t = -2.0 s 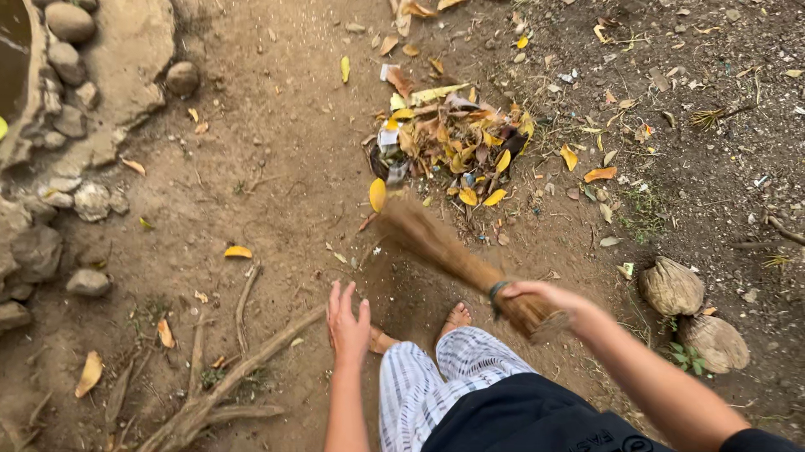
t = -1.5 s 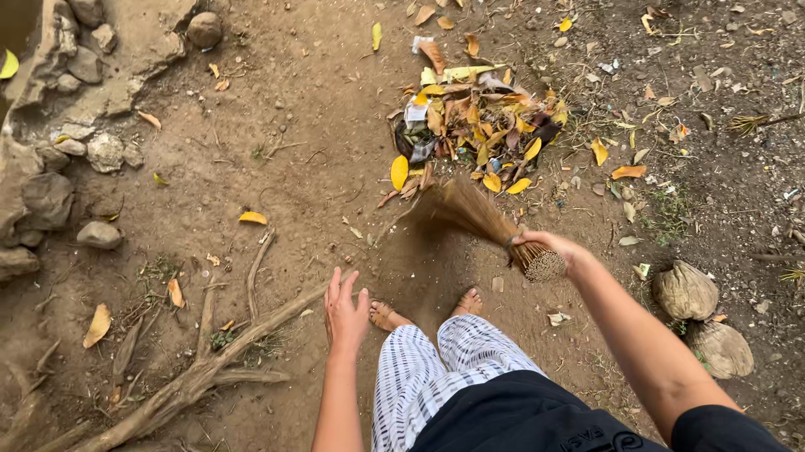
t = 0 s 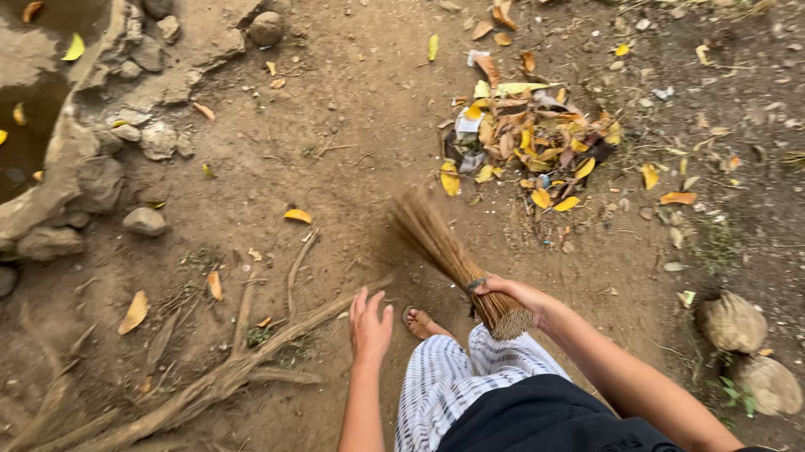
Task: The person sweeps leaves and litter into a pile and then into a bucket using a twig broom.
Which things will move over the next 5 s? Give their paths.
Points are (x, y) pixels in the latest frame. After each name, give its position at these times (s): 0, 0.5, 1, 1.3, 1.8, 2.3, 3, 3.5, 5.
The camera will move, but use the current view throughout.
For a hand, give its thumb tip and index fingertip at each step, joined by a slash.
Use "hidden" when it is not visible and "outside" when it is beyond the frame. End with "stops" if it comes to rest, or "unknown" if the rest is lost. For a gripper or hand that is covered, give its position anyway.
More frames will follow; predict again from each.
twig broom: (455, 261) (450, 246) (422, 220) (341, 247) (267, 286) (249, 287) (224, 303) (195, 328) (101, 354)
left hand: (389, 309)/(381, 294) (359, 320)/(349, 305) (391, 264)/(398, 264) (356, 261)/(362, 267) (290, 294)/(279, 295) (233, 340)/(235, 320) (214, 347)/(224, 331) (222, 360)/(204, 355) (101, 390)/(105, 381)
right hand: (481, 289)/(475, 285) (462, 266)/(459, 272) (418, 256)/(419, 253) (364, 278)/(361, 260) (315, 279)/(320, 270) (327, 291)/(332, 289) (302, 296)/(311, 292) (291, 296)/(299, 292) (245, 304)/(260, 298)

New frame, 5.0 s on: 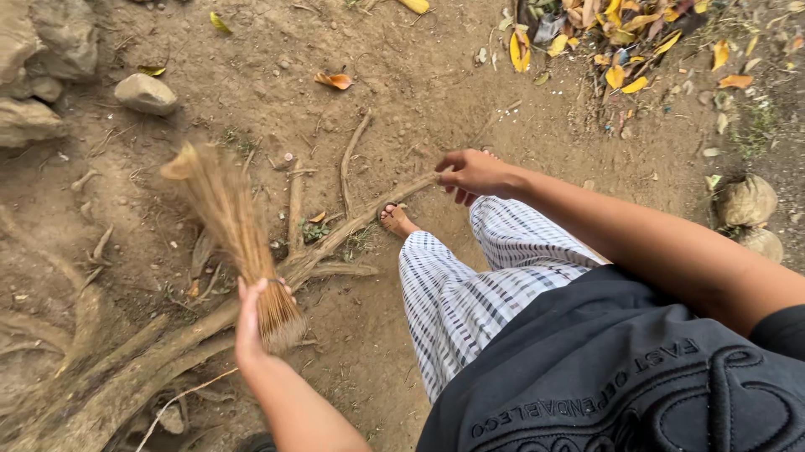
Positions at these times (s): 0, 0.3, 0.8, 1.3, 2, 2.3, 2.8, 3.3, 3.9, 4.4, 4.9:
twig broom: (239, 245) (227, 281) (229, 192) (294, 194) (311, 199) (299, 248) (343, 232) (390, 150) (410, 187) (408, 139) (454, 26)
left hand: (265, 283)/(243, 276) (248, 344)/(228, 320) (275, 224)/(242, 225) (324, 262)/(290, 244) (342, 241)/(314, 237) (344, 289)/(307, 282) (380, 238)/(345, 249) (401, 208)/(397, 196) (323, 210)/(312, 205) (310, 190)/(296, 183) (315, 125)/(299, 117)
right hand: (440, 178)/(439, 172) (426, 177)/(424, 166) (444, 175)/(442, 169) (423, 157)/(420, 144) (432, 165)/(428, 158) (416, 171)/(411, 163) (428, 171)/(423, 168) (418, 194)/(415, 164) (449, 196)/(439, 201) (442, 178)/(436, 157) (468, 64)/(464, 67)

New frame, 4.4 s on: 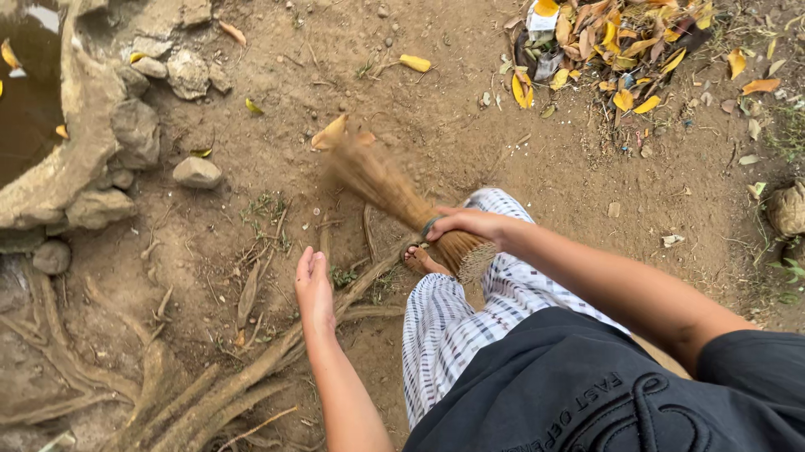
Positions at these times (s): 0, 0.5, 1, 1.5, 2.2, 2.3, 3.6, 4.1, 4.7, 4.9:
twig broom: (402, 201) (434, 100) (385, 74) (418, 18) (262, 71) (284, 69) outside outside outside outside
left hand: (320, 255)/(311, 248) (321, 199)/(310, 192) (285, 91)/(273, 85) (245, 73)/(234, 62) (153, 16)/(149, 7) (156, 24)/(153, 15) outside outside outside outside
right hand: (433, 234)/(432, 212) (448, 131)/(448, 131) (409, 97)/(407, 109) (407, 51)/(426, 62) (258, 78)/(261, 93) (268, 77)/(277, 94) outside outside outside outside

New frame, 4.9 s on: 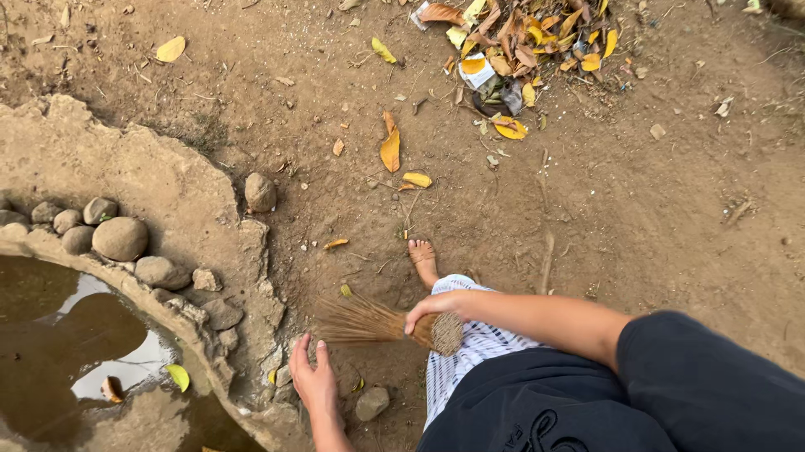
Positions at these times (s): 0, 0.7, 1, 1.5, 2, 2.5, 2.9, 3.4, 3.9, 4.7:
twig broom: (390, 324) (429, 172) (393, 219) (385, 135) (401, 189) (365, 189) (389, 89) (509, 182) (463, 32) (394, 100)
left hand: (320, 342)/(307, 334) (309, 308)/(295, 300) (304, 292)/(290, 283) (271, 246)/(259, 230) (236, 154)/(234, 138) (237, 167)/(236, 153) (267, 144)/(267, 134) (308, 86)/(309, 76) (325, 82)/(323, 73) (278, 90)/(275, 81)
right hand: (410, 326)/(412, 331) (454, 216)/(460, 194) (421, 234)/(416, 238) (381, 163)/(389, 164) (416, 194)/(405, 202) (376, 175)/(366, 174) (385, 159)/(372, 167) (510, 171)/(501, 176) (464, 56)/(449, 68) (407, 96)/(403, 116)

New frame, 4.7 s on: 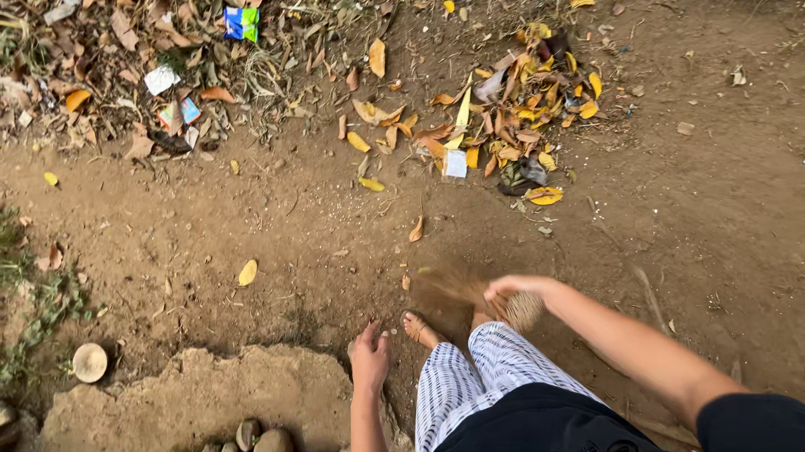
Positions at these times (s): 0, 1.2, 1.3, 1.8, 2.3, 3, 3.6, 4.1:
twig broom: (478, 299) (388, 239) (378, 236) (298, 302) (307, 260) (204, 261) (204, 245) (153, 211)
left hand: (384, 335)/(375, 323) (308, 353)/(305, 342) (311, 348)/(309, 339) (300, 301)/(324, 294) (321, 245)/(336, 243) (212, 265)/(222, 266) (214, 240)/(226, 246) (155, 220)/(163, 222)
right hand: (489, 295)/(490, 306) (395, 280)/(420, 248) (383, 286)/(411, 249) (301, 305)/(312, 308) (338, 215)/(346, 216) (289, 162)/(295, 169) (243, 175)/(255, 179) (251, 168)/(263, 174)

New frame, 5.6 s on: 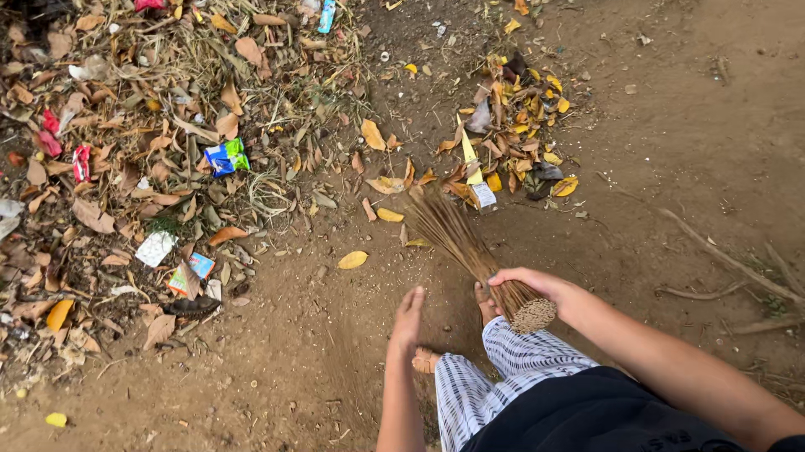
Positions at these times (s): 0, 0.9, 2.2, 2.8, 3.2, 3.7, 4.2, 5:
twig broom: (478, 257) (496, 258) (449, 252) (399, 176) (372, 200) (417, 133) (434, 194) (405, 117)
left hand: (418, 289)/(415, 289) (449, 392)/(446, 393) (466, 402)/(462, 402) (394, 383)/(395, 386) (349, 349)/(348, 352) (315, 293)/(314, 296) (241, 210)/(242, 212) (303, 164)/(304, 167)
right hand: (493, 279)/(491, 292) (520, 250)/(526, 259) (457, 232)/(461, 245) (426, 180)/(431, 193) (387, 189)/(392, 201) (448, 144)/(442, 160) (427, 203)/(425, 208) (415, 149)/(405, 160)

